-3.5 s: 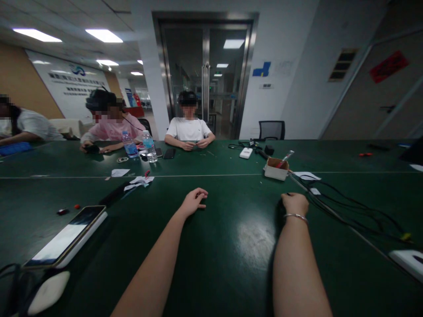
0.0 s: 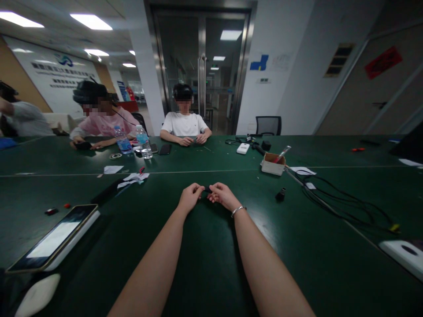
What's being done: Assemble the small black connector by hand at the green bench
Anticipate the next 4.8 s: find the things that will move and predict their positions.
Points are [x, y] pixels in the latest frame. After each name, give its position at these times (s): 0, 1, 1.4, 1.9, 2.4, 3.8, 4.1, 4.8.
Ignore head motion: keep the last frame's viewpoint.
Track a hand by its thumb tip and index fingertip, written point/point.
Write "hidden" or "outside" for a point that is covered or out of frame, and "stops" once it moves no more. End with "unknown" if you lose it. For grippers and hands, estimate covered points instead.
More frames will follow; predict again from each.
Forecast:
left hand: [204, 187]/[203, 191] [201, 184]/[201, 194] [205, 188]/[205, 187] stops

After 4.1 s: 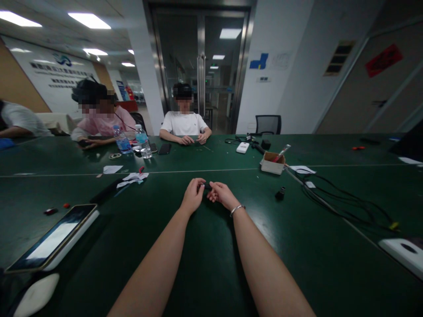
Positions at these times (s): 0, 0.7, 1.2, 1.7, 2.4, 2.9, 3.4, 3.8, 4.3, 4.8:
right hand: [209, 182]/[211, 189] [210, 183]/[209, 185] [208, 187]/[208, 185] [209, 194]/[208, 187] [207, 186]/[208, 186] [206, 191]/[207, 185] [207, 194]/[208, 185] [207, 190]/[208, 186] stops

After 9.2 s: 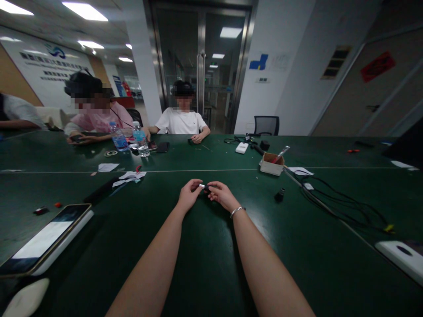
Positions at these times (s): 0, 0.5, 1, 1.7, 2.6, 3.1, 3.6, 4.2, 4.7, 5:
left hand: [202, 187]/[202, 182] [202, 185]/[200, 184] [202, 186]/[203, 182] [202, 183]/[199, 191] [200, 184]/[204, 187] [201, 185]/[200, 188] stops

